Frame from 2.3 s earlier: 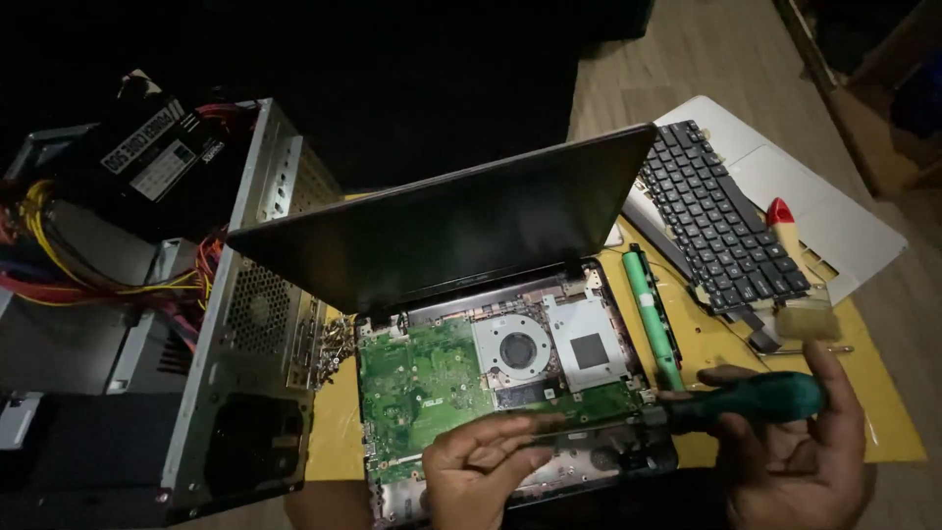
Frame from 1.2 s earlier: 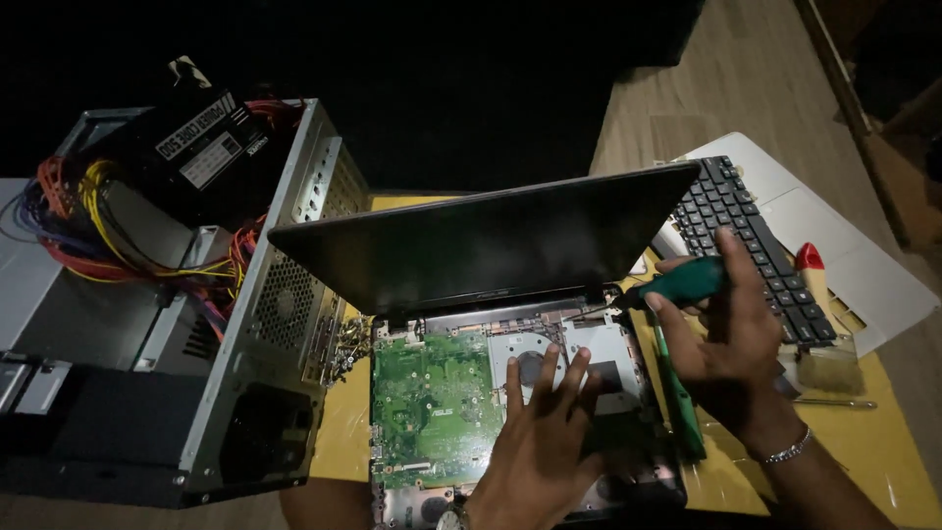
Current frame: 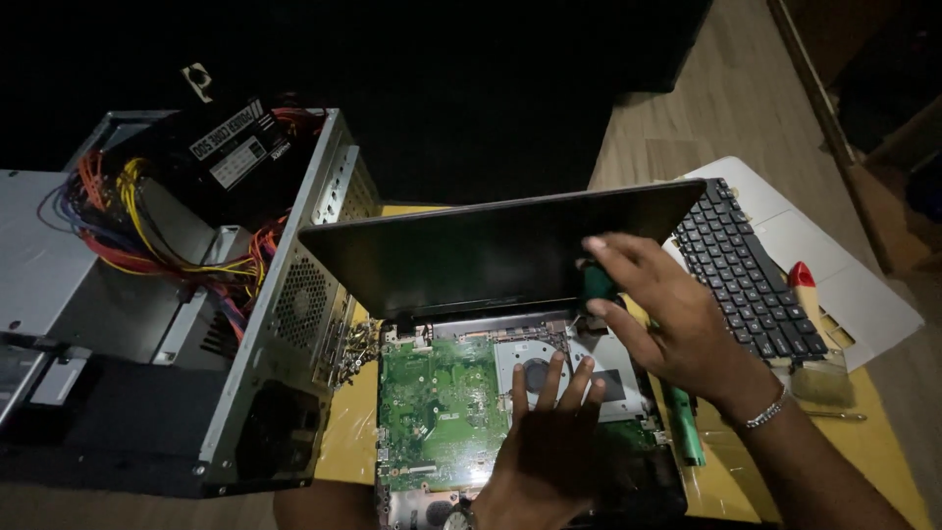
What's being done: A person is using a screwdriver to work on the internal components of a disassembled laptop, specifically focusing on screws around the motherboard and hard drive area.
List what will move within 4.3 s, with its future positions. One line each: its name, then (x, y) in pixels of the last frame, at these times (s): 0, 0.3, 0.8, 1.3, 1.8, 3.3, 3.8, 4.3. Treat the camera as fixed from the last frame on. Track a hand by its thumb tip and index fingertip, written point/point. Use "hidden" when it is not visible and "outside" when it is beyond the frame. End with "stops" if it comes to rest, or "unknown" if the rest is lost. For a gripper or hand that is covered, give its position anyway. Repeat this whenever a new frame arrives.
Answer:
left hand: (620, 469)/(599, 386) (622, 457)/(598, 382) (613, 450)/(598, 382) (618, 462)/(596, 386) (612, 456)/(596, 382) (627, 466)/(599, 384) (605, 436)/(597, 384) (606, 443)/(600, 386)
right hand: (595, 310)/(597, 245) (585, 308)/(591, 259) (583, 296)/(581, 236) (586, 293)/(584, 245) (576, 306)/(577, 249) (576, 312)/(587, 246) (577, 310)/(569, 240) (568, 308)/(593, 256)

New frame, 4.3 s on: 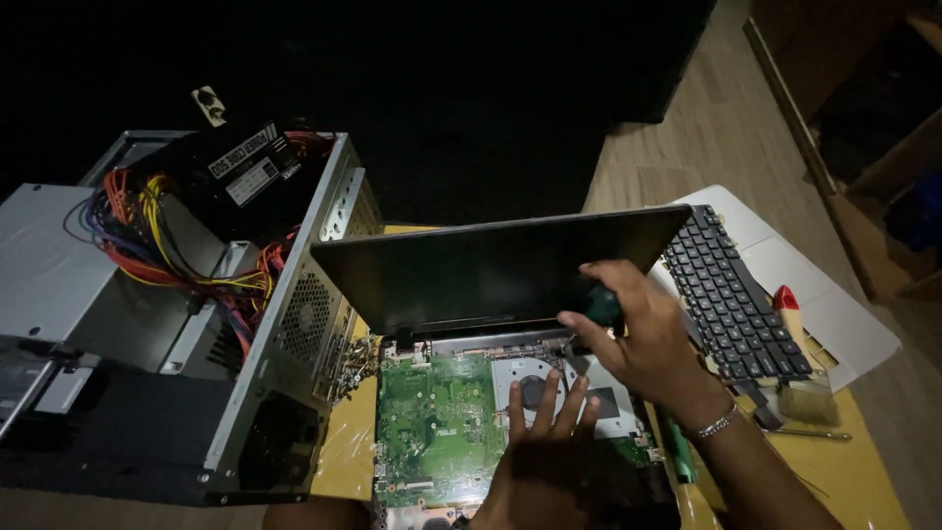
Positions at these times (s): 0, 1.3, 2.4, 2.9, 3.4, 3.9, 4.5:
green-handled screwdriver: (599, 306) (580, 297) (595, 311) (592, 319) (599, 325) (601, 325) (616, 337)
left hand: (602, 458)/(596, 401) (611, 314)/(597, 268) (600, 307)/(618, 274) (621, 332)/(628, 302) (609, 327)/(638, 297) (605, 338)/(633, 298) (597, 354)/(644, 320)
right hand: (566, 323)/(589, 273) (572, 323)/(577, 304) (577, 340)/(587, 340) (568, 338)/(571, 323) (574, 333)/(582, 320) (573, 335)/(599, 335) (573, 347)/(589, 344)

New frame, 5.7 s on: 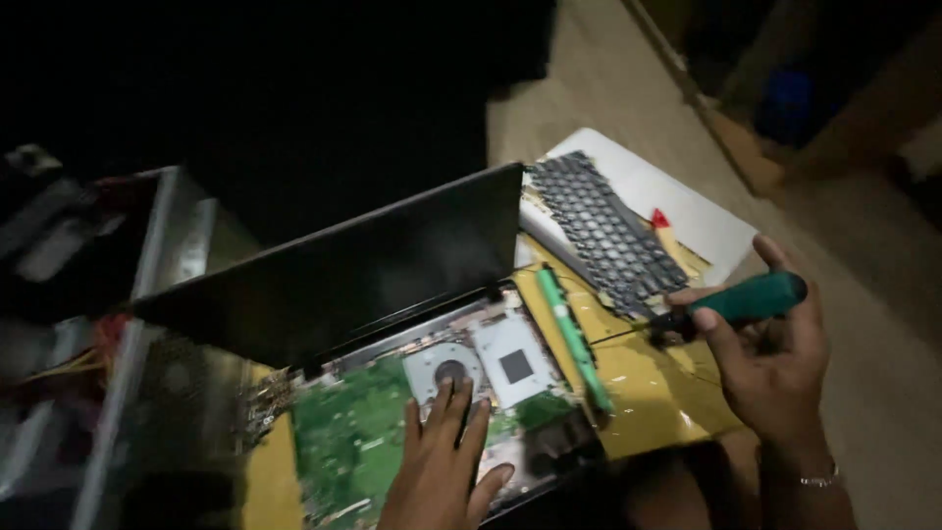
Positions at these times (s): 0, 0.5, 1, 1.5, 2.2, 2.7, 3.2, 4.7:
green-handled screwdriver: (717, 308) (810, 365) (794, 363) (785, 366) (767, 357) (777, 356) (776, 364) (661, 403)
left hand: (512, 466)/(494, 397) (534, 480)/(511, 405) (531, 480)/(512, 404) (591, 416)/(583, 378) (620, 384)/(616, 383) (627, 368)/(614, 383) (629, 381)/(636, 367) (487, 421)/(478, 403)
right hand: (702, 309)/(754, 242) (796, 357)/(858, 315) (782, 357)/(839, 318) (782, 357)/(825, 318) (767, 348)/(799, 313) (775, 346)/(811, 317) (776, 356)/(807, 323) (648, 409)/(706, 357)

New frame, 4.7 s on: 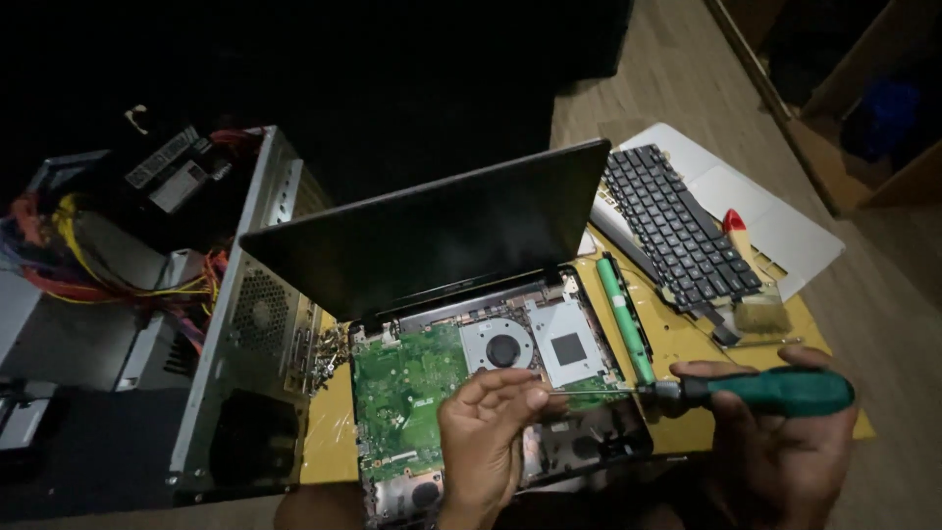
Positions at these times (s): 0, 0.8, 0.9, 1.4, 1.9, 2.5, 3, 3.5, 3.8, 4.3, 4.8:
green-handled screwdriver: (729, 393) (760, 380) (754, 379) (726, 368) (720, 366) (745, 368) (714, 376) (721, 379) (718, 380) (709, 384) (667, 390)
left hand: (543, 393)/(534, 375) (606, 427)/(598, 396) (607, 429)/(617, 387) (590, 426)/(607, 397) (591, 424)/(613, 389) (610, 416)/(609, 399) (584, 429)/(575, 387) (582, 414)/(578, 406) (569, 412)/(567, 409) (570, 415)/(566, 410) (581, 430)/(571, 428)
right hand: (715, 396)/(783, 353) (749, 383)/(850, 328) (741, 386)/(843, 330) (699, 381)/(768, 327) (689, 387)/(762, 321) (714, 380)/(806, 315) (694, 376)/(808, 318) (711, 395)/(805, 310) (701, 396)/(800, 311) (699, 399)/(809, 331) (655, 406)/(733, 355)

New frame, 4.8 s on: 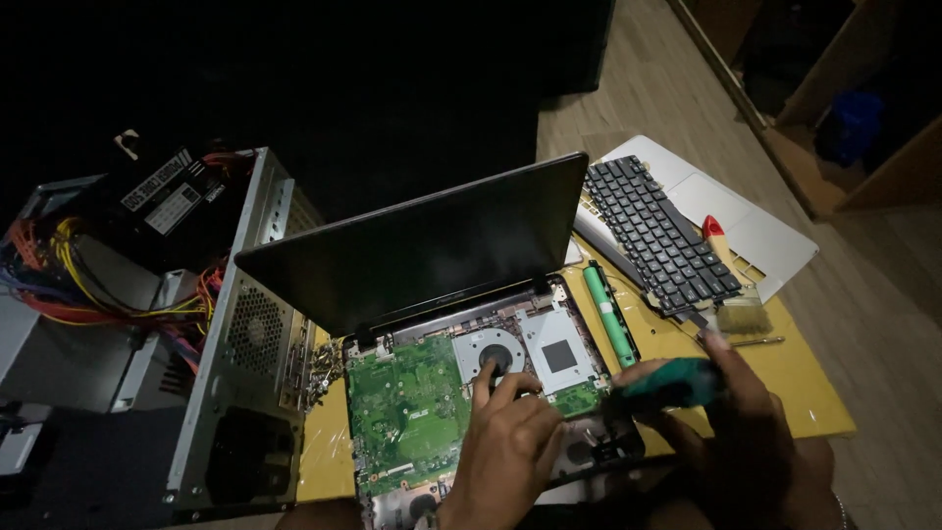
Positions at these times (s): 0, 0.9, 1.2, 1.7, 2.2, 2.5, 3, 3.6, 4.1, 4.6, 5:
green-handled screwdriver: (655, 389) (703, 367) (699, 368) (708, 372) (682, 371) (646, 366) (771, 366) (795, 379) (782, 376) (786, 361) (709, 357)
left hand: (574, 432)/(564, 431) (598, 448)/(600, 403) (590, 464)/(600, 408) (592, 459)/(593, 409) (590, 459)/(589, 407) (587, 454)/(591, 407) (582, 429)/(588, 405) (594, 414)/(601, 404) (522, 395)/(523, 380) (512, 376)/(512, 372) (496, 369)/(500, 373)
right hand: (645, 406)/(714, 351) (702, 400)/(772, 322) (697, 396)/(762, 325) (707, 393)/(784, 324) (687, 396)/(742, 327) (674, 385)/(690, 326) (826, 364)/(866, 327) (846, 374)/(870, 343) (817, 365)/(832, 335) (804, 355)/(861, 306) (712, 372)/(782, 311)

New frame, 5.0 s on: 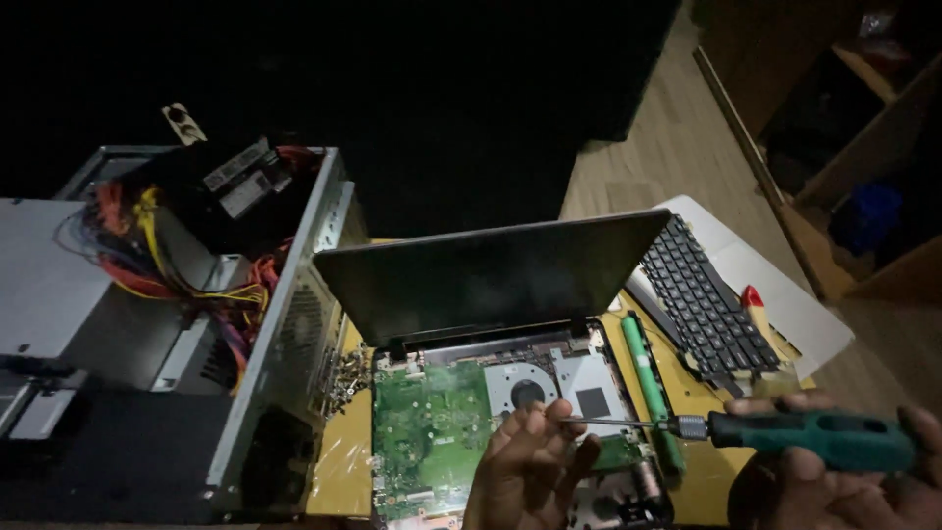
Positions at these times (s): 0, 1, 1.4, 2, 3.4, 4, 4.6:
green-handled screwdriver: (773, 434) (765, 448) (784, 446) (701, 430) (680, 424) (685, 423) (646, 411)
left hand: (538, 408)/(540, 413) (551, 428)/(548, 426) (585, 474)/(569, 411) (569, 502)/(568, 439) stops
right hand: (776, 451)/(856, 400) (854, 430)/(805, 425) (805, 447)/(892, 419) (707, 438)/(769, 402) (685, 434)/(731, 390) (688, 432)/(744, 391) (657, 435)/(689, 375)

